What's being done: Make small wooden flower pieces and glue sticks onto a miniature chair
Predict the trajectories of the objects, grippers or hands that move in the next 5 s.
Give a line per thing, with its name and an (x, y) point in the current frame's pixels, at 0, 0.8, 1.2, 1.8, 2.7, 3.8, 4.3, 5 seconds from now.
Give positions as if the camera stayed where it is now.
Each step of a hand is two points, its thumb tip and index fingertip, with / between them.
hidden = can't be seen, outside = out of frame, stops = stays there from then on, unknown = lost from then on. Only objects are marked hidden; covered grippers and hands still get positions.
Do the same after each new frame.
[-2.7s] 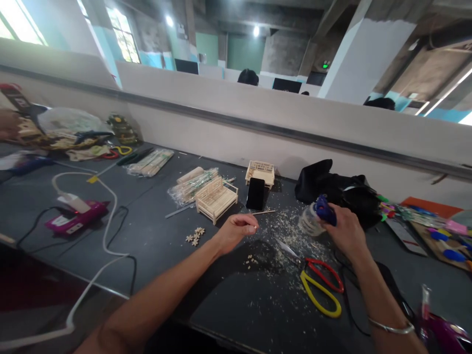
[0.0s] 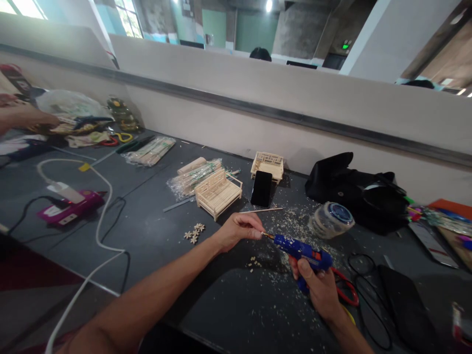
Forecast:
blue hot glue gun: (304, 256) (304, 255) (304, 255) (362, 235) (349, 219) stops
small wooden flower piece: (263, 233) (263, 233) (264, 232) (262, 227) (263, 224) (264, 227) (267, 234) (271, 243)
tiny cut wooden bit: hidden hidden hidden hidden hidden (268, 251) (282, 245) (277, 245)
left hand: (266, 238)/(262, 233) (265, 238)/(262, 234) (265, 237)/(262, 232) (264, 231)/(260, 227) (265, 230)/(261, 224) (266, 231)/(263, 226) (270, 238)/(266, 232) (274, 248)/(272, 243)
right hand: (298, 256)/(290, 268) (299, 255)/(296, 273) (299, 256)/(290, 268) (338, 237)/(348, 229) (322, 238)/(319, 229) (268, 248)/(269, 253) (284, 247)/(283, 243) (277, 249)/(280, 246)

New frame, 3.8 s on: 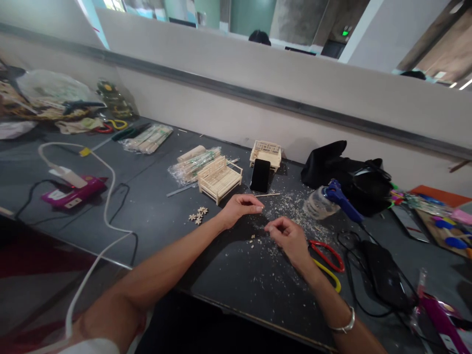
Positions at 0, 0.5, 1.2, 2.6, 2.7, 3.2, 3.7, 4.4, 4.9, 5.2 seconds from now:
small wooden flower piece: (263, 208) (266, 213) (270, 221) (270, 228) (270, 227) (270, 227) (270, 228) (270, 227) (260, 202) (261, 204)
tiny cut wooden bit: (266, 229) (280, 222) (275, 223) (271, 228) (271, 228) (271, 227) (271, 228) (271, 227) hidden hidden
left hand: (265, 211)/(261, 208) (269, 216)/(265, 213) (272, 225)/(270, 221) (274, 230)/(270, 227) (274, 230)/(270, 227) (273, 230)/(270, 228) (273, 231)/(270, 228) (273, 230)/(270, 227) (260, 204)/(258, 204) (261, 206)/(259, 206)
right hand: (267, 227)/(267, 231) (281, 223)/(281, 221) (276, 225)/(278, 224) (270, 228)/(275, 229) (270, 228)/(275, 228) (269, 228)/(275, 228) stops

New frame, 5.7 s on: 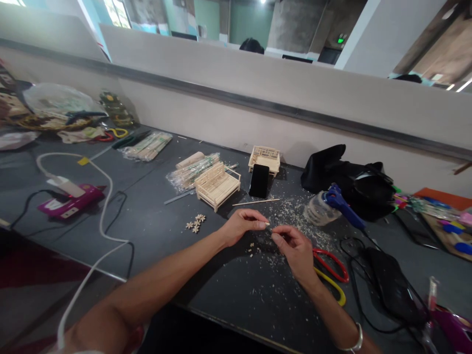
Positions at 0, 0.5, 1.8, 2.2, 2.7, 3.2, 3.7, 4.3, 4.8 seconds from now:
small wooden flower piece: (268, 224) (270, 229) (271, 231) (272, 230) (272, 231) stops
left hand: (270, 227)/(265, 223) (273, 231)/(271, 228) (274, 233)/(272, 232) (273, 233)/(272, 224) (271, 234)/(273, 232) (268, 232)/(272, 229) (270, 234)/(271, 233) (272, 238)/(270, 234) (273, 237)/(270, 235)

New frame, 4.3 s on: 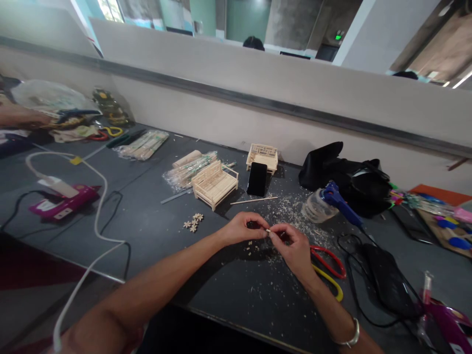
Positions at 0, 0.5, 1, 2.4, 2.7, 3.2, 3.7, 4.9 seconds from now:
small wooden flower piece: (268, 231) (268, 232) (267, 232) (262, 211) (262, 215) (268, 227) stops
tiny cut wooden bit: hidden hidden hidden (249, 242) (261, 234) (271, 229) stops
left hand: (270, 236)/(268, 232) (271, 235)/(268, 233) (270, 234)/(267, 234) (263, 214)/(259, 212) (263, 219)/(259, 216) (269, 229)/(266, 225) stops
right hand: (272, 232)/(270, 234) (272, 233)/(269, 235) (271, 233)/(269, 236) (253, 240)/(249, 243) (264, 233)/(262, 238) (272, 228)/(270, 236) stops

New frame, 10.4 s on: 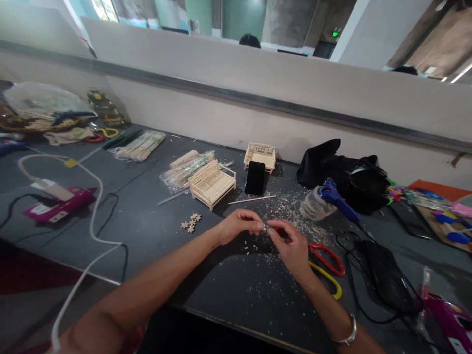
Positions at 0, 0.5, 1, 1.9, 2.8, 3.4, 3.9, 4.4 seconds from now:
blue hot glue gun: (336, 198) (336, 198) (336, 198) (336, 198) (345, 204) (289, 229) stops
small wooden flower piece: (265, 226) (265, 226) (266, 227) (263, 222) (247, 201) (252, 207) stops
left hand: (267, 226)/(263, 229) (267, 227)/(264, 225) (268, 232)/(267, 226) (266, 226)/(263, 223) (247, 206)/(246, 207) (252, 209)/(250, 212) stops
right hand: (270, 229)/(266, 226) (269, 230)/(268, 230) (270, 228)/(268, 231) (276, 226)/(273, 223) (327, 206)/(325, 208) (283, 235)/(276, 245) (281, 235)/(279, 251) (279, 237)/(283, 253)

